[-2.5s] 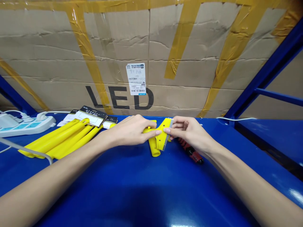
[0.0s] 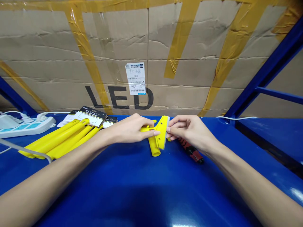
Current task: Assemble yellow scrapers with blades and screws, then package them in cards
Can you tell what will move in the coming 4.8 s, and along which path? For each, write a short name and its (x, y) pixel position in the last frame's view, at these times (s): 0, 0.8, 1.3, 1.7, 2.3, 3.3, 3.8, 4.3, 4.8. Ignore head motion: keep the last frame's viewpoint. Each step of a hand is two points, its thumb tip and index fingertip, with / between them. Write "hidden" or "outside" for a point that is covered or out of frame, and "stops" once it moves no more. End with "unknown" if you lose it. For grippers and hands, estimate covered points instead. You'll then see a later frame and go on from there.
left hand: (160, 134)/(152, 136) (162, 133)/(146, 135) (162, 133)/(147, 136) (162, 132)/(149, 135) (160, 133)/(147, 136) (166, 132)/(148, 135) (164, 131)/(147, 134) stops
right hand: (161, 133)/(168, 128) (164, 131)/(170, 130) (163, 132)/(170, 129) (165, 131)/(169, 126) (163, 129)/(163, 126) (163, 127)/(170, 130) (168, 128)/(170, 130) (167, 129)/(170, 131) (165, 131)/(166, 131)

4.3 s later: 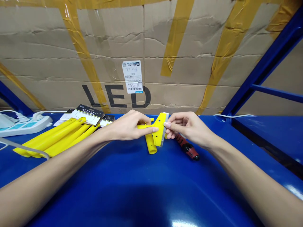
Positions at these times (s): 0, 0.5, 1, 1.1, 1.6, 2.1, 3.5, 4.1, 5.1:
yellow scraper with blade: (158, 129) (157, 128) (160, 126) (163, 126) (155, 124) (141, 126) (143, 130) (147, 133) (153, 137)
left hand: (159, 129)/(142, 132) (158, 128)/(143, 132) (162, 126)/(145, 132) (165, 127)/(149, 133) (157, 124)/(145, 122) (143, 127)/(131, 124) (144, 131)/(132, 128) (150, 132)/(137, 131) (156, 135)/(143, 131)
right hand: (162, 126)/(166, 128) (160, 127)/(162, 128) (181, 112)/(183, 116) (190, 118)/(189, 119) (174, 127)/(171, 128) (162, 126)/(159, 126) (159, 129)/(157, 128) (154, 123)/(159, 119) (156, 127)/(155, 117)

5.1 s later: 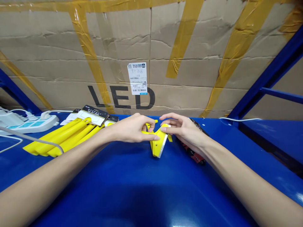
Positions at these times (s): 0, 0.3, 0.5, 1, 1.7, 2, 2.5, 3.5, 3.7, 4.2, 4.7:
yellow scraper with blade: (158, 140) (156, 139) (156, 143) (152, 139) (143, 133) (144, 134) (145, 137) (155, 135) (157, 132) (153, 130) (162, 132)
left hand: (161, 138)/(147, 133) (161, 138)/(146, 133) (159, 142)/(147, 136) (154, 139)/(141, 134) (146, 133)/(133, 130) (147, 136)/(134, 131) (148, 137)/(135, 132) (159, 136)/(145, 134) (160, 133)/(145, 133) (157, 130)/(144, 130) (162, 131)/(155, 129)
right hand: (161, 130)/(160, 119) (160, 128)/(159, 121) (159, 133)/(158, 125) (165, 119)/(165, 118) (163, 129)/(159, 127) (164, 129)/(159, 127) (163, 130)/(160, 127) (167, 136)/(170, 145) (165, 138)/(165, 147) (171, 134)/(172, 140) (161, 132)/(163, 133)

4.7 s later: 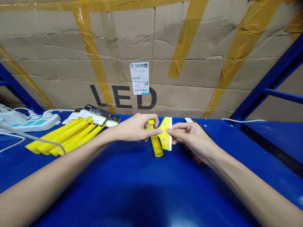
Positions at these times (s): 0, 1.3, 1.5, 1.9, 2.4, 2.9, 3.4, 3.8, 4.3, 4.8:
yellow scraper with blade: (164, 132) (151, 128) (136, 130) (129, 140) (128, 142) (136, 143) (137, 143) (132, 140) (130, 142) (137, 146)
left hand: (165, 131)/(157, 130) (156, 135)/(167, 127) (149, 123)/(150, 114) (138, 132)/(139, 123) (138, 136)/(140, 126) (147, 138)/(150, 124) (147, 139)/(151, 126) (142, 132)/(142, 123) (139, 132)/(139, 124) (150, 137)/(147, 127)
right hand: (164, 133)/(165, 134) (175, 116)/(173, 125) (173, 129)/(172, 131) (166, 135)/(162, 137) (170, 142)/(164, 142) (164, 134)/(168, 136) (160, 136)/(166, 124) (172, 129)/(171, 129) (164, 138)/(160, 140) (167, 132)/(170, 130)

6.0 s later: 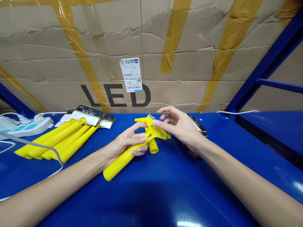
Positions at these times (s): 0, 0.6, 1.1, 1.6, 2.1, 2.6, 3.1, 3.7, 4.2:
yellow scraper with blade: (135, 148) (130, 146) (124, 145) (125, 145) (126, 145) (125, 143) (127, 144) (126, 145) (124, 145)
red and black screwdriver: (192, 152) (186, 146) (178, 128) (181, 129) (181, 130) (176, 125) (177, 125) (176, 125) (171, 124)
left hand: (149, 139)/(148, 127) (142, 134)/(141, 125) (136, 131)/(134, 123) (137, 131)/(134, 123) (139, 132)/(134, 123) (137, 129)/(133, 121) (139, 130)/(133, 123) (139, 131)/(133, 123) (139, 131)/(131, 122)
right hand: (152, 121)/(156, 113) (177, 136)/(182, 133) (176, 134)/(177, 128) (180, 135)/(177, 128) (182, 135)/(178, 128) (186, 112)/(184, 118) (186, 113)/(187, 123) (185, 114)/(185, 122) (182, 122)/(184, 122)

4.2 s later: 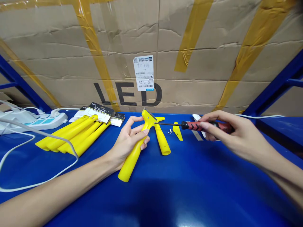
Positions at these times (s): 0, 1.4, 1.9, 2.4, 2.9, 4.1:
right hand: (201, 124)/(201, 123) (202, 117)/(203, 121) (204, 113)/(204, 122) (207, 111)/(204, 123) (207, 112)/(208, 117) (207, 112)/(205, 118)

